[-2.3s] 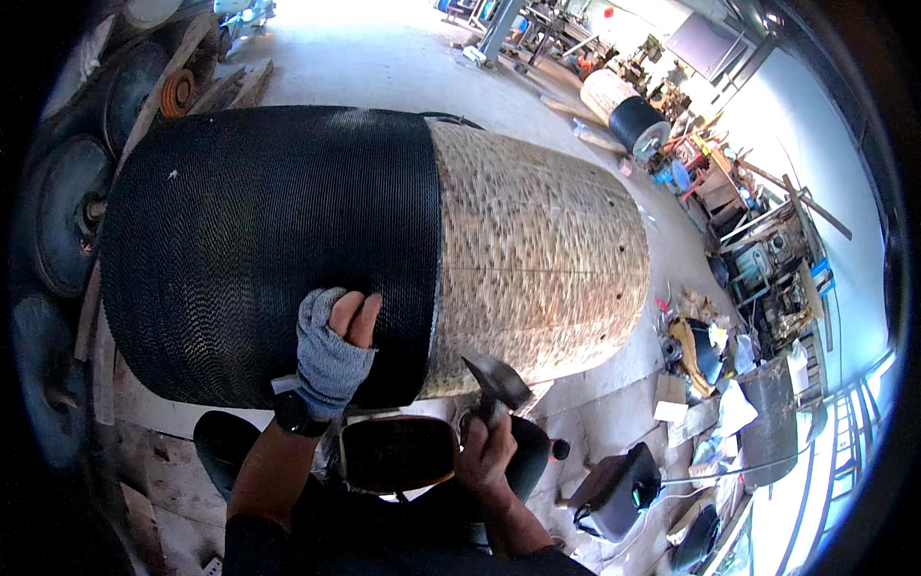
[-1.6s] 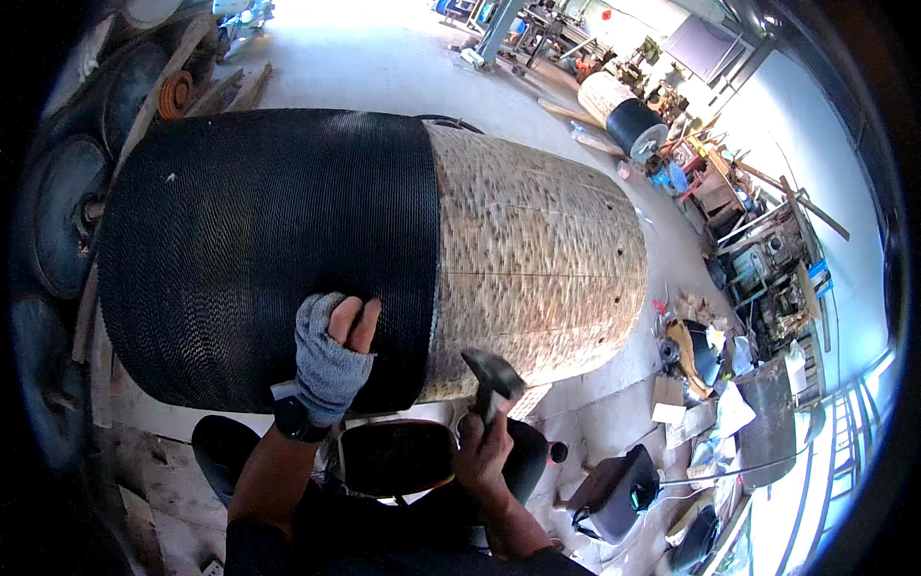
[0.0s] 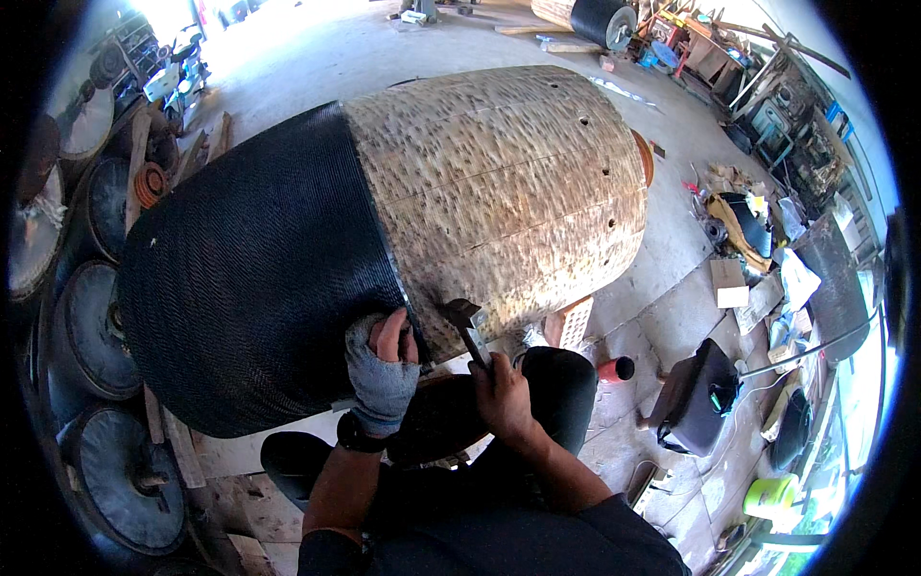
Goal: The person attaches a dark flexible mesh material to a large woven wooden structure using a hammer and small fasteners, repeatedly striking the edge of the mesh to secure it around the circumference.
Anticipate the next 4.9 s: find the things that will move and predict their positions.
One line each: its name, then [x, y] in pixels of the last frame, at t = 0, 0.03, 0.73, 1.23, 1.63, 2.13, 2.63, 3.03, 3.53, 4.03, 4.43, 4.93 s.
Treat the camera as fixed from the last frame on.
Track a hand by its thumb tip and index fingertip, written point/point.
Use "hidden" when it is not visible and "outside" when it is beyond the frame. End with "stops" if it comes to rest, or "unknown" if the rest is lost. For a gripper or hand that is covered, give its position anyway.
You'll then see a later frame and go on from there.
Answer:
left hand: [410, 336]/[402, 307] [411, 336]/[403, 305] [425, 329]/[396, 286] [423, 330]/[381, 288] [473, 422]/[469, 402] [473, 413]/[463, 408] [474, 402]/[466, 392] [408, 355]/[403, 336] [371, 320]/[367, 297] [371, 321]/[366, 301] stops
right hand: [476, 370]/[488, 364] [477, 372]/[488, 366] [472, 377]/[483, 366] [478, 378]/[484, 374] [488, 379]/[491, 374] [496, 388]/[499, 375] [485, 373]/[489, 370] [490, 380]/[499, 368] [487, 378]/[491, 383] [507, 379]/[508, 376] [513, 374]/[513, 374] [472, 368]/[489, 359]

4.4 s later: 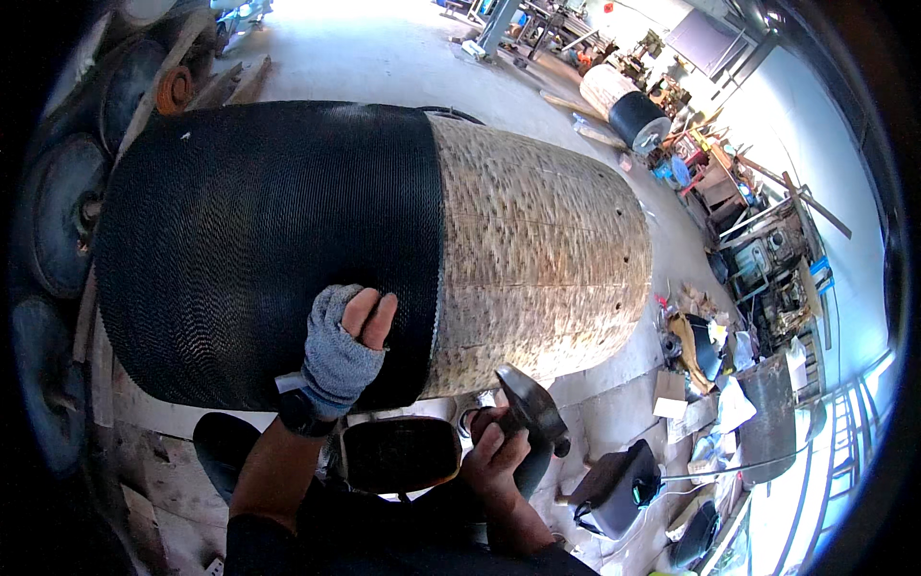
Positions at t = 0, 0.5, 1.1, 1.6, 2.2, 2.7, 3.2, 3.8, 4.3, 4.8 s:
large wooden drum half wrapped in black mesh: [380, 252] [371, 253] [384, 264] [388, 272] stops
left hand: [378, 323]/[392, 300] [370, 323]/[381, 298] [369, 306]/[382, 282] [416, 386]/[428, 360] [424, 386]/[426, 346] [429, 384]/[424, 338] [426, 464]/[425, 449] [424, 465]/[425, 452] [422, 447]/[417, 433] [381, 344]/[397, 330]
right hand: [479, 416]/[477, 417] [448, 400]/[463, 396] [458, 403]/[467, 395] [460, 420]/[470, 417] [457, 428]/[465, 426] [458, 435]/[465, 426] [463, 439]/[468, 431] [464, 435]/[466, 433] [467, 443]/[470, 429] [457, 427]/[464, 422]

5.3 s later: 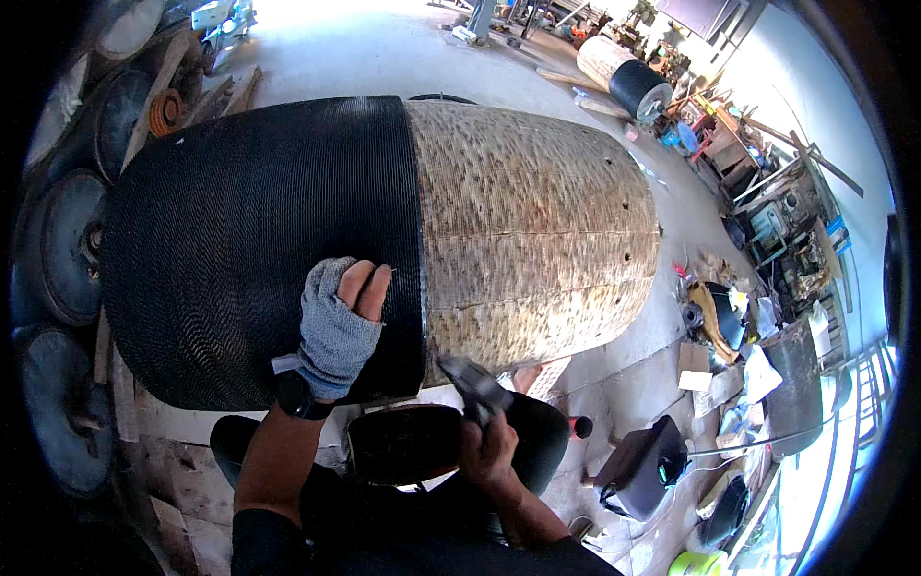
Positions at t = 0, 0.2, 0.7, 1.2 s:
right hand: [472, 414]/[475, 413] [459, 400]/[471, 390] [459, 413]/[474, 408] [471, 417]/[484, 405]

